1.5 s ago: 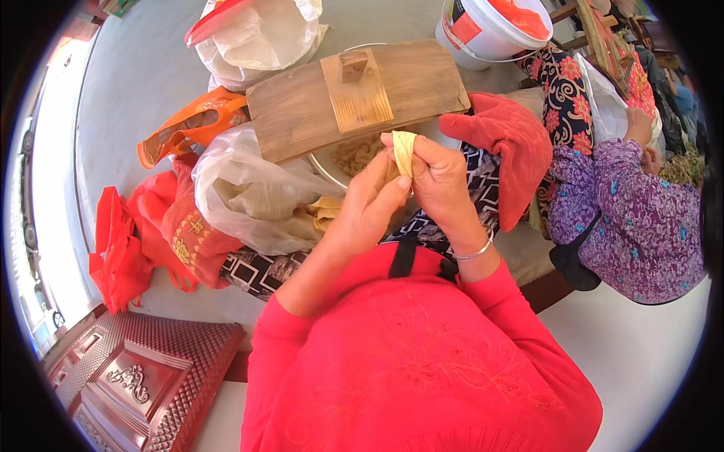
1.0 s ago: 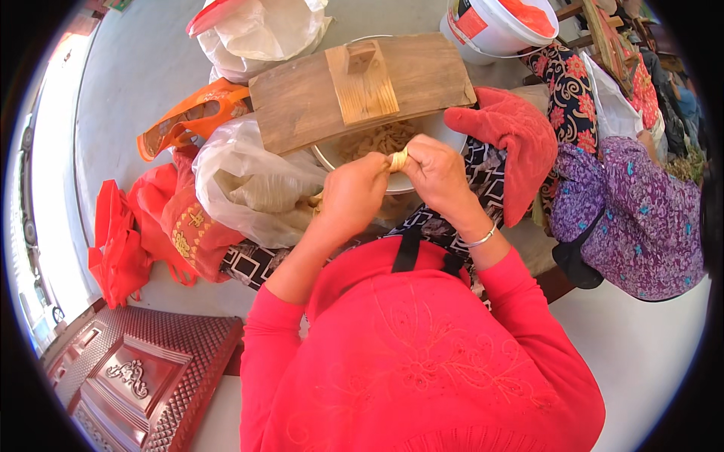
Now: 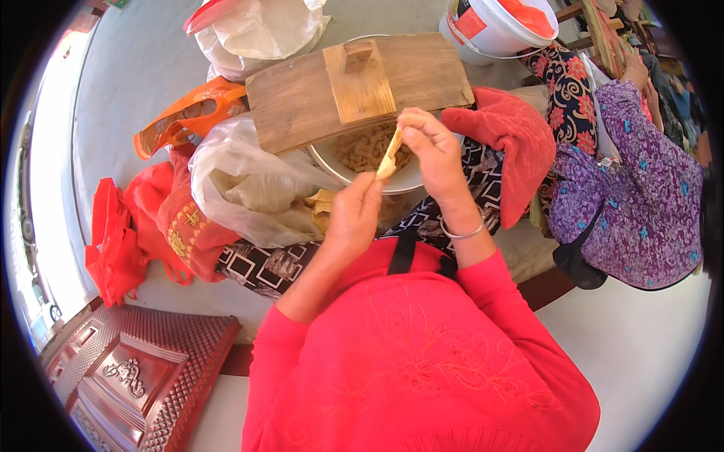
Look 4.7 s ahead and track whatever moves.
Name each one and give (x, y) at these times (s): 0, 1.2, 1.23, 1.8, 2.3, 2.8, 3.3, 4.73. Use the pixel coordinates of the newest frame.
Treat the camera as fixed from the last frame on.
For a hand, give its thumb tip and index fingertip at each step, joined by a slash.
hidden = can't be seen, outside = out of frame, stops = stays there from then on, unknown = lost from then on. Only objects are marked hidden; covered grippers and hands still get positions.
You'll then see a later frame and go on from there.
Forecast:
long yellow tofu skin strip: (388, 162) (380, 151) (383, 156) (382, 130) (362, 103) (342, 124) (388, 169) (394, 155)
left hand: (379, 184)/(385, 184) (387, 170)/(382, 173) (384, 167)/(380, 171) (370, 130)/(376, 133) (344, 97)/(344, 100) (328, 120)/(329, 126) (365, 160)/(374, 158) (395, 165)/(390, 150)
right hand: (407, 129)/(400, 122) (394, 159)/(382, 142) (399, 157)/(387, 137) (401, 124)/(395, 119) (386, 96)/(383, 93) (380, 121)/(385, 106) (393, 147)/(410, 150) (390, 162)/(382, 159)

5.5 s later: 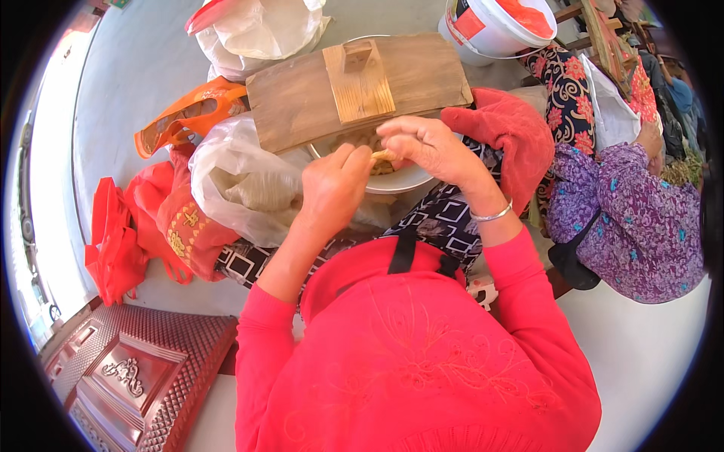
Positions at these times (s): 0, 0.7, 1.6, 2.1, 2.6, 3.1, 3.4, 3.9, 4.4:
long yellow tofu skin strip: (381, 157) (384, 135) (365, 126) (384, 206) (402, 146) (397, 170) (392, 171) (394, 164) (392, 147)
left hand: (365, 161)/(362, 154) (361, 132)/(363, 139) (353, 122)/(353, 128) (380, 166)/(377, 168) (403, 166)/(407, 154) (387, 175)/(391, 154) (395, 178)/(395, 151) (385, 180)/(396, 185) (380, 158)/(374, 161)
right hand: (392, 140)/(385, 134) (414, 135)/(410, 131) (388, 129)/(388, 107) (384, 208)/(382, 209) (395, 147)/(390, 129) (389, 167)/(379, 173) (390, 174)/(379, 171) (401, 135)/(397, 134) (402, 142)/(395, 139)

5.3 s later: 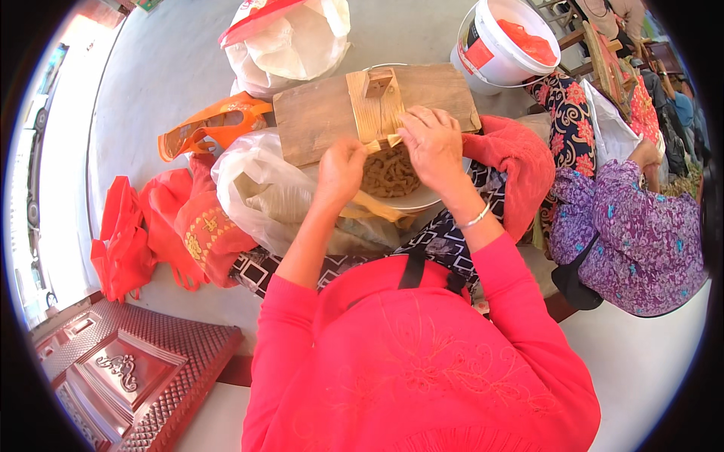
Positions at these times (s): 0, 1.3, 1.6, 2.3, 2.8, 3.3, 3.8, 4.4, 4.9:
long yellow tofu skin strip: (371, 147) (404, 169) (407, 188) (403, 182) (396, 184) (402, 165) (375, 123) (387, 150) (383, 182)
left hand: (363, 148)/(361, 152) (404, 189)/(406, 186) (395, 193)/(398, 179) (396, 189)/(406, 187) (389, 189)/(386, 180) (394, 176)/(394, 167) (356, 124)/(358, 122) (390, 154)/(391, 150) (389, 189)/(389, 184)
right hand: (403, 129)/(405, 123) (407, 169)/(404, 157) (399, 186)/(390, 192) (410, 164)/(405, 161) (406, 178)/(405, 181) (411, 162)/(405, 160) (405, 121)/(400, 117) (402, 174)/(407, 177) (394, 181)/(382, 153)

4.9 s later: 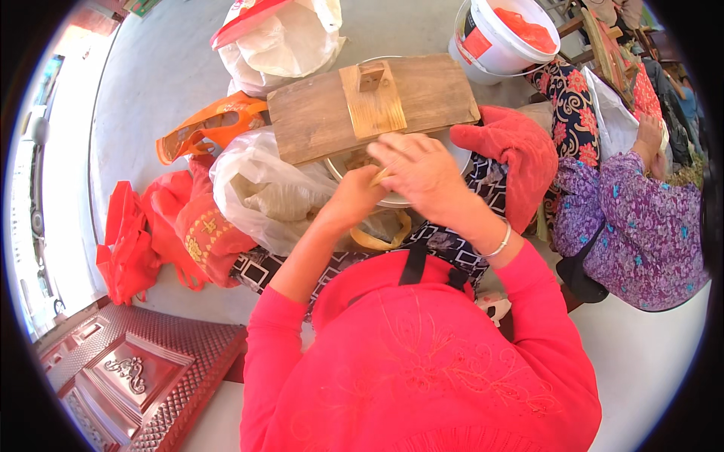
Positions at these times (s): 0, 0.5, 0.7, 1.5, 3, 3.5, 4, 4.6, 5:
long yellow tofu skin strip: (381, 177) (400, 217) (412, 161) (405, 184) (373, 120) (351, 131) (400, 180) (397, 148) (401, 176)
left hand: (388, 184)/(388, 179) (383, 155)/(393, 171) (417, 181)/(418, 164) (407, 191)/(406, 172) (358, 119)/(363, 121) (338, 130)/(333, 134) (378, 175)/(387, 186) (403, 176)/(408, 156) (390, 187)/(391, 178)
right hand: (391, 177)/(378, 148) (395, 210)/(381, 218) (409, 166)/(397, 147) (399, 187)/(392, 181) (398, 114)/(396, 114) (395, 122)/(398, 120) (391, 155)/(411, 159) (398, 163)/(393, 139) (397, 177)/(400, 181)

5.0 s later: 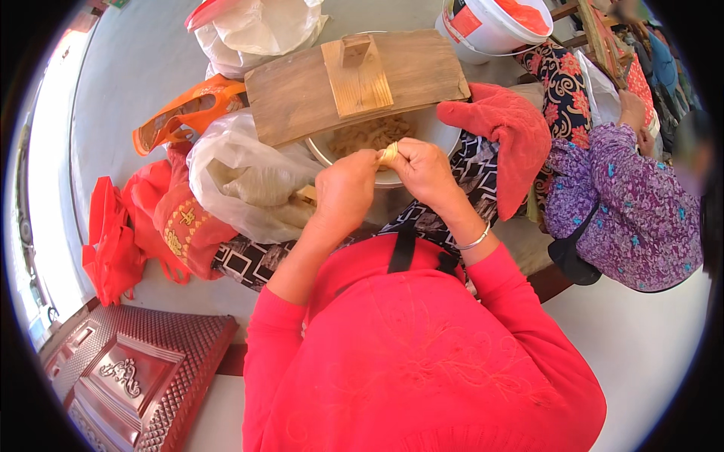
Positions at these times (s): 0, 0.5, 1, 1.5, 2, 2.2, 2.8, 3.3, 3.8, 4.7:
long yellow tofu skin strip: (388, 155) (388, 155) (375, 173) (388, 163) (357, 91) (340, 93) (372, 165) (386, 130) (388, 170) (379, 152)
left hand: (376, 166)/(378, 157) (388, 160)/(385, 148) (365, 187)/(368, 187) (379, 164)/(372, 163) (339, 92)/(342, 91) (329, 94)/(327, 91) (358, 133)/(361, 147) (394, 154)/(395, 142) (380, 176)/(381, 156) (360, 168)/(359, 163)
right hand: (383, 156)/(387, 160) (386, 164)/(380, 160) (400, 142)/(395, 138) (400, 154)/(395, 153) (381, 87)/(380, 86) (386, 91)/(388, 89) (387, 167)/(399, 176) (388, 136)/(377, 115) (382, 169)/(373, 178) (418, 112)/(404, 109)

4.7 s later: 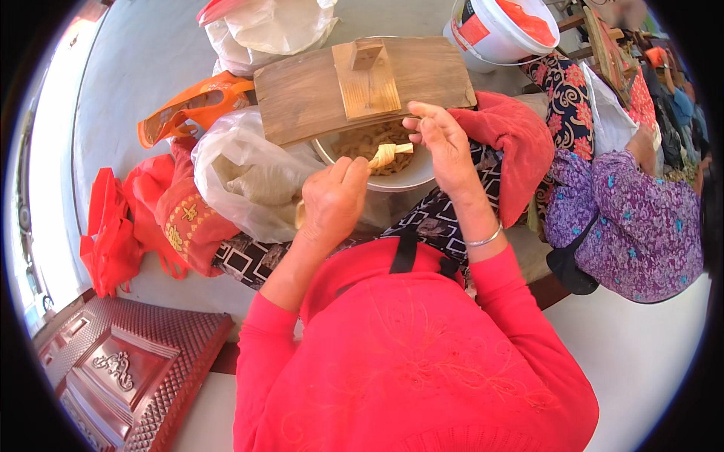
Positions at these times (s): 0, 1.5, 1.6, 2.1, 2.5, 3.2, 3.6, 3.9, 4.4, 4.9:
long yellow tofu skin strip: (384, 156) (343, 98) (349, 115) (376, 193) (383, 140) (387, 170) (391, 157) (390, 144) (385, 161) (333, 155)
small yellow tofu skin knot: hidden (382, 103) (387, 100) (408, 85) stops
left hand: (364, 171)/(364, 166) (334, 94)/(331, 99) (344, 109)/(346, 116) (367, 138)/(371, 156) (384, 162)/(388, 155) (374, 175)/(379, 158) (385, 161)/(380, 157) (387, 152)/(380, 148) (372, 181)/(379, 189) (323, 133)/(343, 133)
right hand: (424, 118)/(409, 115) (389, 98)/(390, 96) (378, 104)/(385, 103) (367, 192)/(352, 203) (384, 146)/(370, 123) (384, 169)/(371, 177) (387, 168)/(383, 166) (396, 154)/(391, 150) (404, 139)/(396, 131) (361, 225)/(346, 220)

